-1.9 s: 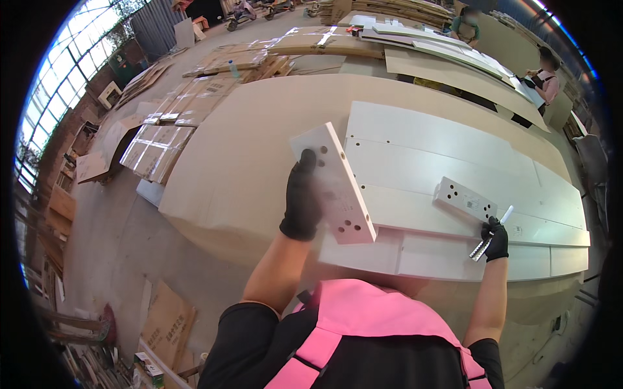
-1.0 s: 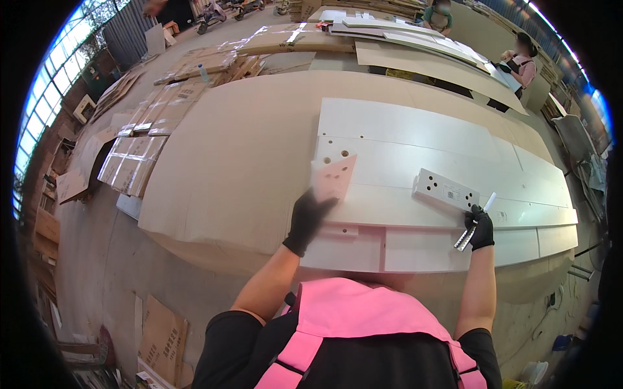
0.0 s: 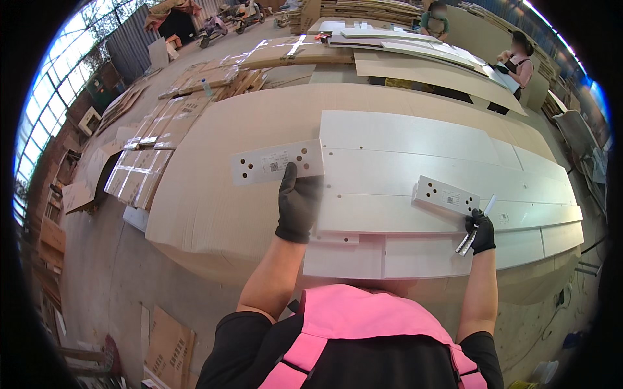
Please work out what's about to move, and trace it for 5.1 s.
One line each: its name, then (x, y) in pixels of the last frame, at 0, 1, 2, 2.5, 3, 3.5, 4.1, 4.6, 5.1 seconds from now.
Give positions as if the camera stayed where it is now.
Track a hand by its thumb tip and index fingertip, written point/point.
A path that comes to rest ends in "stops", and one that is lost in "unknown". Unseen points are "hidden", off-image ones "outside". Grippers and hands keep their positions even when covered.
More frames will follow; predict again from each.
small white drilled board: (277, 162) (292, 163) (305, 157) (337, 169) (302, 156) (264, 196) (274, 206) (280, 205) (281, 201)
left hand: (293, 165)/(297, 154) (288, 168)/(302, 157) (321, 178)/(327, 164) (339, 192)/(335, 188) (329, 188)/(325, 181) (280, 208)/(286, 208) (291, 219)/(296, 222) (296, 220)/(301, 224) (298, 218)/(302, 219)

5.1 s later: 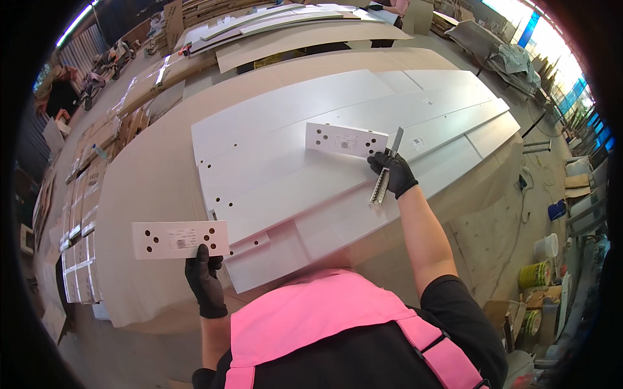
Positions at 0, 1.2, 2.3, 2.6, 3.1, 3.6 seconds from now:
small white drilled board: (180, 239) (186, 227) (225, 261) (250, 276) (259, 262) (268, 260)
small white drilled board: (347, 141) (340, 141) (327, 157) stops
metal utility knife: (386, 166) (384, 166) (375, 184) (377, 183) stops
left hand: (201, 247)/(207, 245) (204, 237)/(212, 235) (235, 271)/(244, 271) (264, 286)/(276, 281) (294, 262)/(312, 271) (243, 264)/(220, 251)
right hand: (378, 153)/(375, 151) (374, 152)/(371, 144) (363, 163)/(361, 167) (365, 164)/(363, 167) (368, 161)/(365, 165) (370, 163)/(367, 166)

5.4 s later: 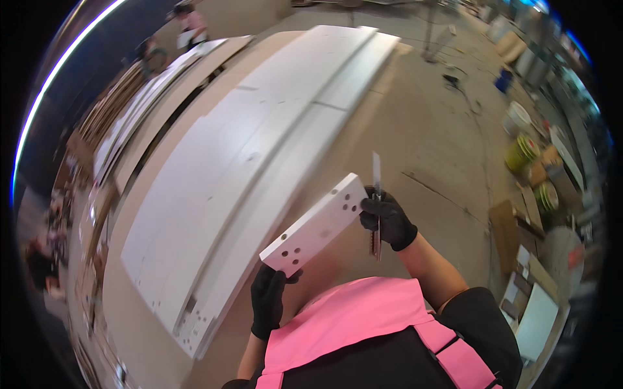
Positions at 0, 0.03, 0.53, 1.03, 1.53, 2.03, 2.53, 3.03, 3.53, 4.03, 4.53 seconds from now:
small white drilled board: (314, 226) (327, 220) (452, 190) (505, 244) (510, 305) (515, 303) hidden hidden hidden hidden hidden
metal utility knife: (377, 205) (387, 205) (480, 229) (476, 274) (491, 297) (492, 289) (501, 213) (432, 133) (326, 84) (311, 95) (305, 97)
left hand: (276, 272)/(279, 256) (286, 264)/(290, 251) (404, 193)/(408, 194) (483, 170)/(484, 176) (521, 207)/(518, 210) (526, 234)/(521, 233) (483, 186)/(477, 180) (317, 142)/(302, 131) (270, 181)/(259, 171) (274, 176)/(258, 172) (272, 176)/(255, 173)
right hand: (364, 202)/(361, 196) (374, 201)/(371, 195) (472, 210)/(474, 209) (495, 265)/(492, 266) (501, 298)/(499, 300) (496, 281)/(495, 282) (502, 202)/(498, 202) (425, 134)/(418, 129) (335, 86)/(326, 83) (326, 99)/(297, 92) (319, 105)/(298, 97)

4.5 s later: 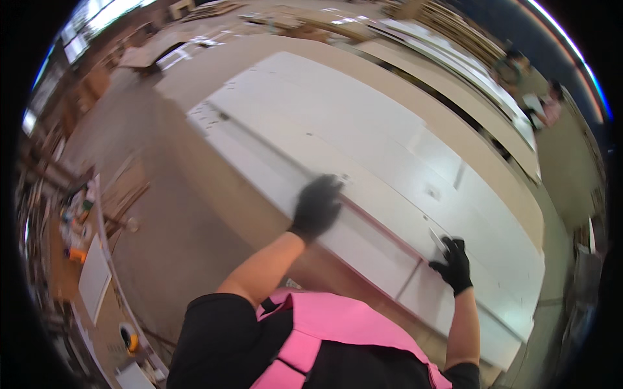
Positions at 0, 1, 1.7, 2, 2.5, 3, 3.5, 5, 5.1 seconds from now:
metal utility knife: (443, 249) (442, 250) (426, 244) (422, 238) (415, 233) (417, 228) outside outside outside
left hand: (337, 202)/(340, 183) (395, 212)/(395, 187) (355, 222)/(386, 193) (351, 212)/(379, 189) (326, 183)/(328, 160) (353, 224)/(360, 203) (418, 317)/(439, 312) outside outside
right hand: (430, 266)/(444, 240) (431, 262)/(447, 238) (411, 264)/(432, 230) (408, 258)/(427, 227) (404, 246)/(421, 222) (413, 239)/(419, 224) outside/(417, 387) outside outside

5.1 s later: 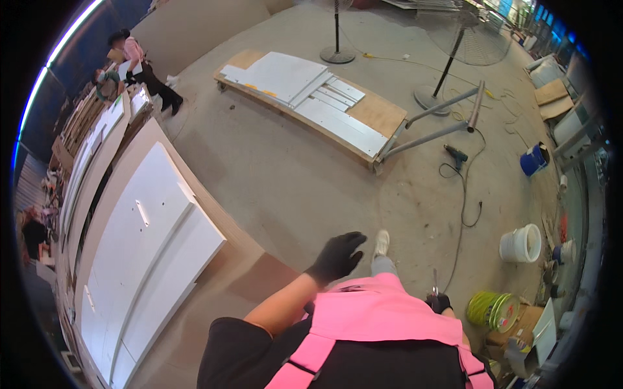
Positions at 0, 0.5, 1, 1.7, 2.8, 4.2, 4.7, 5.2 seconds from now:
metal utility knife: (435, 287) (404, 168) hidden hidden (344, 148) (286, 94) (318, 80) (304, 91)
left hand: (361, 254)/(364, 239) (335, 197)/(329, 188) (312, 185)/(302, 178) (291, 164)/(281, 157) (164, 210)/(160, 211) (228, 74)/(229, 72) (231, 89)/(232, 93) (244, 86)/(245, 88)
right hand: (427, 298)/(430, 297) (395, 168)/(397, 169) (351, 144)/(357, 145) (363, 134)/(369, 137) (354, 152)/(358, 155) (285, 98)/(285, 100) (314, 87)/(316, 88) (297, 92)/(298, 96)

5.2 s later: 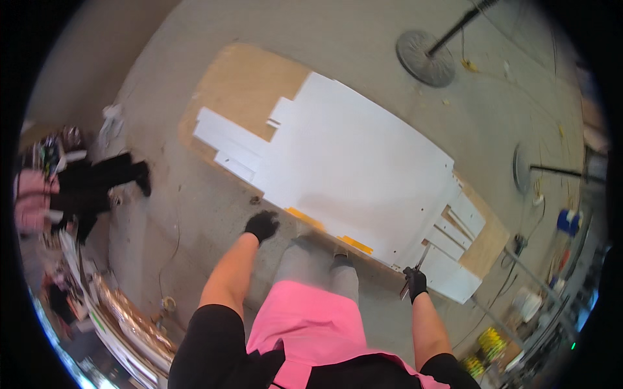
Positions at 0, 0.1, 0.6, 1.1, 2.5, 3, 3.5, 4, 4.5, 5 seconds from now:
metal utility knife: (416, 269) (415, 266) (410, 244) (417, 264) (431, 243) (433, 245) (422, 262) (425, 269) (413, 327) outside
large white panels with yellow tape: (355, 170) (355, 170) (361, 168) (362, 183) (364, 180) (364, 184) (362, 210) (355, 220) (360, 279) (461, 343)
left hand: (276, 223)/(274, 214) (269, 192)/(265, 185) (265, 141)/(262, 149) (277, 169)/(268, 167) (257, 186)/(258, 194) (252, 190)/(259, 191) (227, 194)/(233, 201) (235, 176)/(230, 195) (214, 190)/(209, 199) (402, 252)/(378, 225)
right hand: (405, 269)/(405, 273) (405, 264)/(405, 270) (403, 242)/(402, 245) (413, 258)/(408, 263) (434, 235)/(429, 238) (434, 236)/(428, 237) (424, 253)/(416, 256) (427, 260)/(418, 271) (419, 319)/(407, 326) outside

